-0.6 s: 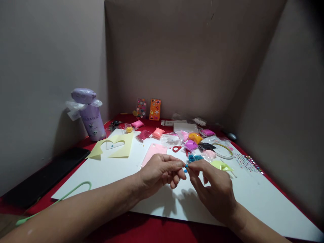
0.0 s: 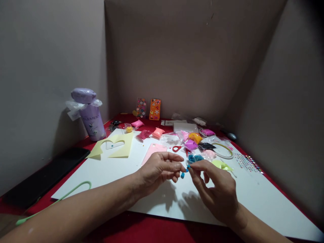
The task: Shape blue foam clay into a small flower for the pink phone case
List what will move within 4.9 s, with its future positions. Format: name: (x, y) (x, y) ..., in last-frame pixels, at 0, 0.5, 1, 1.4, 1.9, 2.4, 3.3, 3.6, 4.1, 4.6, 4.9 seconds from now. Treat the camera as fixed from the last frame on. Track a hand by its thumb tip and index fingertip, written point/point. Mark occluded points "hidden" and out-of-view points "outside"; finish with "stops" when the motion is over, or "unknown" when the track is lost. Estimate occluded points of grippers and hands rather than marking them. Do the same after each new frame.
blue clay petal: (188, 167) (185, 170) (184, 171) (187, 168) (185, 169) (185, 168) hidden hidden (186, 166) (183, 166) (182, 168)
left hand: (185, 166)/(183, 160) (184, 168)/(180, 160) (185, 169)/(181, 161) (183, 165)/(181, 162) (186, 166)/(184, 170) (188, 166)/(183, 173) (184, 160)/(178, 167) (184, 157)/(182, 168) (186, 164)/(185, 169) (186, 163)/(183, 169) (185, 161)/(180, 171)

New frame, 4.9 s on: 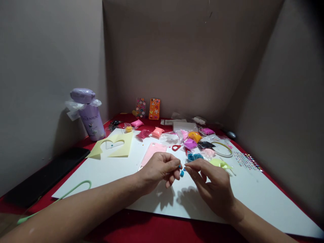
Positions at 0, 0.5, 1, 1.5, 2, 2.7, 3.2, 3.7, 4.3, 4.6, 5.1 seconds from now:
left hand: (184, 159)/(179, 169) (186, 161)/(178, 170) (185, 160)/(177, 169) (187, 162)/(178, 166) (186, 161)/(180, 167) (189, 161)/(179, 167) (191, 163)/(180, 172) (191, 164)/(182, 175) (191, 167)/(182, 175) (188, 163)/(180, 172) (187, 164)/(181, 169)
right hand: (189, 170)/(185, 170) (189, 171)/(186, 171) (189, 171)/(186, 171) (189, 171)/(186, 172) (188, 171)/(185, 172) (185, 175)/(183, 178) (185, 176)/(182, 179) (185, 176)/(183, 180) (187, 174)/(186, 180) (186, 175)/(183, 179) (188, 174)/(184, 177)

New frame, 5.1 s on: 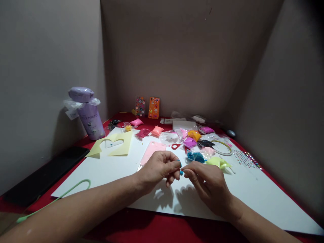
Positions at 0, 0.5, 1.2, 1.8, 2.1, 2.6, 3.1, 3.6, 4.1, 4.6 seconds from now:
blue clay petal: (180, 167) (182, 164) (182, 165) (182, 164) (182, 164) (180, 160) (180, 159) (179, 160) (180, 159) (181, 157)
left hand: (186, 163)/(180, 168) (186, 163)/(181, 168) (186, 163)/(183, 168) (186, 166)/(183, 169) (184, 165)/(183, 167) (181, 156)/(178, 161) (181, 154)/(177, 160) (179, 153)/(177, 159) (179, 153)/(177, 158) (176, 150)/(176, 155)
right hand: (187, 172)/(183, 176) (188, 171)/(185, 177) (189, 170)/(185, 169) (187, 167)/(186, 170) (187, 167)/(186, 172) (187, 164)/(183, 163) (184, 162)/(182, 168) (185, 160)/(181, 167) (183, 162)/(183, 170) (186, 159)/(185, 167)

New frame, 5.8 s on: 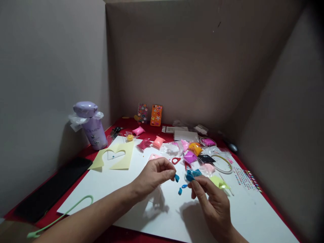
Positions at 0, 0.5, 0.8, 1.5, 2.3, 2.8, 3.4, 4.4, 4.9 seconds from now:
blue clay flower bud: (177, 178) (177, 178) (178, 181) (179, 179) (177, 175) (179, 177) (180, 181) (183, 183) (183, 182)
blue clay petal: (190, 178) (190, 181) (188, 183) (184, 185) (180, 187) (180, 185) (180, 185) hidden hidden
left hand: (177, 171)/(175, 172) (174, 178)/(174, 174) (177, 181)/(175, 176) (177, 181)/(176, 175) (175, 180)/(176, 174) (178, 183)/(178, 178) (180, 186)/(178, 181) (183, 189)/(182, 183) (181, 187)/(182, 185)
right hand: (195, 184)/(191, 186) (194, 188)/(191, 189) (193, 191)/(190, 190) (188, 193)/(185, 191) (188, 193)/(182, 191) (186, 191)/(181, 188) (187, 191)/(182, 189) (188, 193)/(184, 188) (188, 191)/(185, 188)

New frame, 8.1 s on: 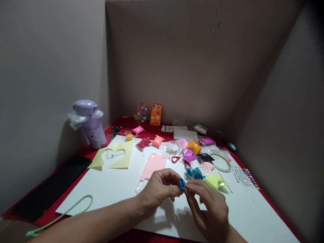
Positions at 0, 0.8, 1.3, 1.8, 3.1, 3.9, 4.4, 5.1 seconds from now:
blue clay flower bud: (182, 184) (182, 183) (181, 183) (180, 181) (177, 177) (174, 167) (172, 162) (174, 166)
small blue clay lump: hidden hidden hidden hidden (180, 190) (180, 190) (180, 189) (183, 182)
left hand: (188, 190)/(183, 184) (186, 190)/(184, 186) (186, 189)/(185, 186) (184, 187)/(183, 185) (182, 184)/(178, 178) (176, 171)/(174, 169) (172, 163)/(173, 167) (173, 167)/(173, 169)
right hand: (189, 193)/(185, 188) (189, 194)/(186, 191) (189, 195)/(186, 190) (187, 196)/(184, 192) (193, 190)/(192, 193) (194, 183)/(192, 183) (188, 187)/(182, 186) (189, 185)/(184, 181)

